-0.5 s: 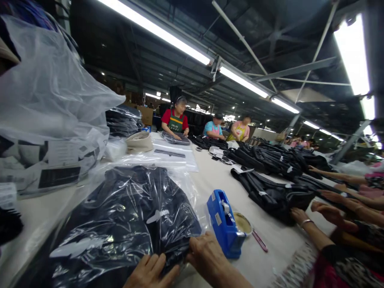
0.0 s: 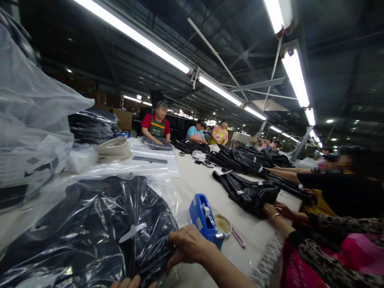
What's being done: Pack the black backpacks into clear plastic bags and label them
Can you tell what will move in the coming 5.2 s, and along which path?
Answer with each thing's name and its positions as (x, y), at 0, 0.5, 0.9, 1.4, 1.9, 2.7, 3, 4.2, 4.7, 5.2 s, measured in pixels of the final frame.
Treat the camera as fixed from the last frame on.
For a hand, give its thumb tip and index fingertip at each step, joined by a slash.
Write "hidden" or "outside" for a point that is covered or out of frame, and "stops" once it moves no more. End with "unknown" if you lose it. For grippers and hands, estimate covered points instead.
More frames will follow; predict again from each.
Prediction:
black backpack in clear plastic bag: (99, 232) (83, 247) (87, 260) (100, 251) (101, 257) (98, 255) (95, 258) hidden hidden (85, 273)
right hand: (166, 273)/(174, 249) (179, 244)/(177, 243) outside (161, 284)/(158, 269) (159, 280)/(157, 269) (160, 284)/(159, 269) (159, 282)/(159, 268) (218, 226)/(218, 228) (223, 259)/(224, 261) outside

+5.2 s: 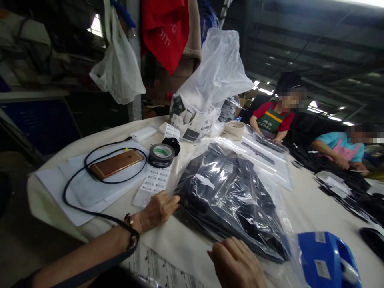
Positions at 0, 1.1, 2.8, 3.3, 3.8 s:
black backpack in clear plastic bag: (231, 200) (223, 191) hidden hidden (236, 199)
right hand: (206, 242)/(208, 253) (197, 215)/(190, 210) unknown

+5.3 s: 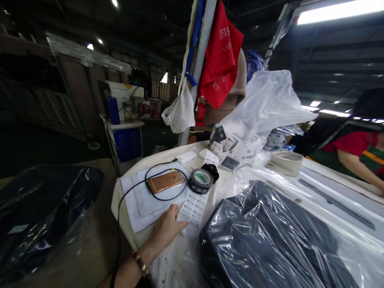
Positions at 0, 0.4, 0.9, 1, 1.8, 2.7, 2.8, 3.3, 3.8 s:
sheet of barcode labels: (192, 211) (192, 211) (191, 200) (191, 199) (192, 207) (222, 215) (222, 215) hidden hidden
small barcode sticker: hidden hidden hidden hidden (217, 203) (263, 241) (266, 225) (286, 208) (289, 219)
left hand: (183, 223)/(180, 210) (189, 220)/(190, 220) (194, 212)/(198, 208) (196, 212)/(200, 209) (185, 213)/(184, 209) (266, 237)/(255, 243) (269, 220)/(259, 224) (292, 209)/(285, 209) (289, 217)/(285, 218)

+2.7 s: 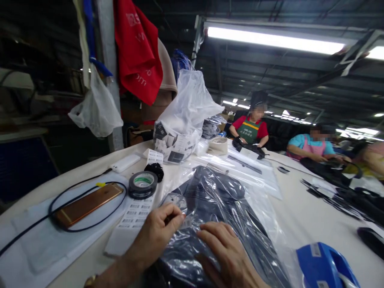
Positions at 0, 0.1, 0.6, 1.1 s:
small barcode sticker: (185, 219) (190, 204) (212, 182) (219, 189)
left hand: (186, 215)/(180, 224) (190, 199)/(185, 205) (216, 181)/(212, 183) (219, 187)/(217, 189)
right hand: (203, 247)/(198, 231) (213, 232)/(208, 214) (205, 234)/(199, 212) (204, 229)/(199, 214)

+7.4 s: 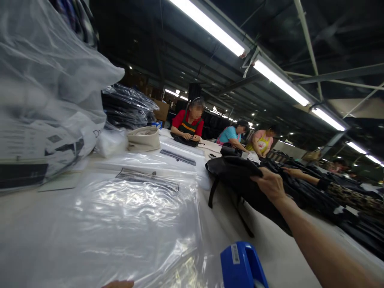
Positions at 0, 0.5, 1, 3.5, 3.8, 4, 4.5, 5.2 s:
black backpack with wrapped buckles: (255, 188) outside outside (131, 240) stops
paper hang tags: hidden hidden (79, 198) (133, 179) (126, 177) (124, 177) (121, 175) (126, 177)

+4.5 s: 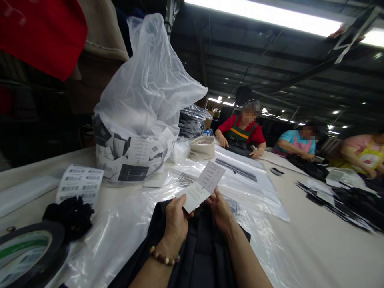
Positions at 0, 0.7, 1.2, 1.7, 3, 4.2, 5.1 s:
paper hang tags: (201, 187) (206, 190) (207, 192) (193, 197) (193, 197) (214, 216) (214, 218)
left hand: (188, 194)/(188, 196) (190, 197)/(193, 202) (192, 197)/(193, 200) (186, 192)/(190, 195) (187, 194)/(191, 196) (195, 212)/(204, 211) (198, 215)/(199, 209)
right hand: (214, 184)/(201, 192) (220, 180)/(222, 172) (212, 190)/(236, 175) (196, 204)/(211, 180) (188, 211)/(193, 183) (219, 221)/(215, 221) (219, 221)/(216, 221)

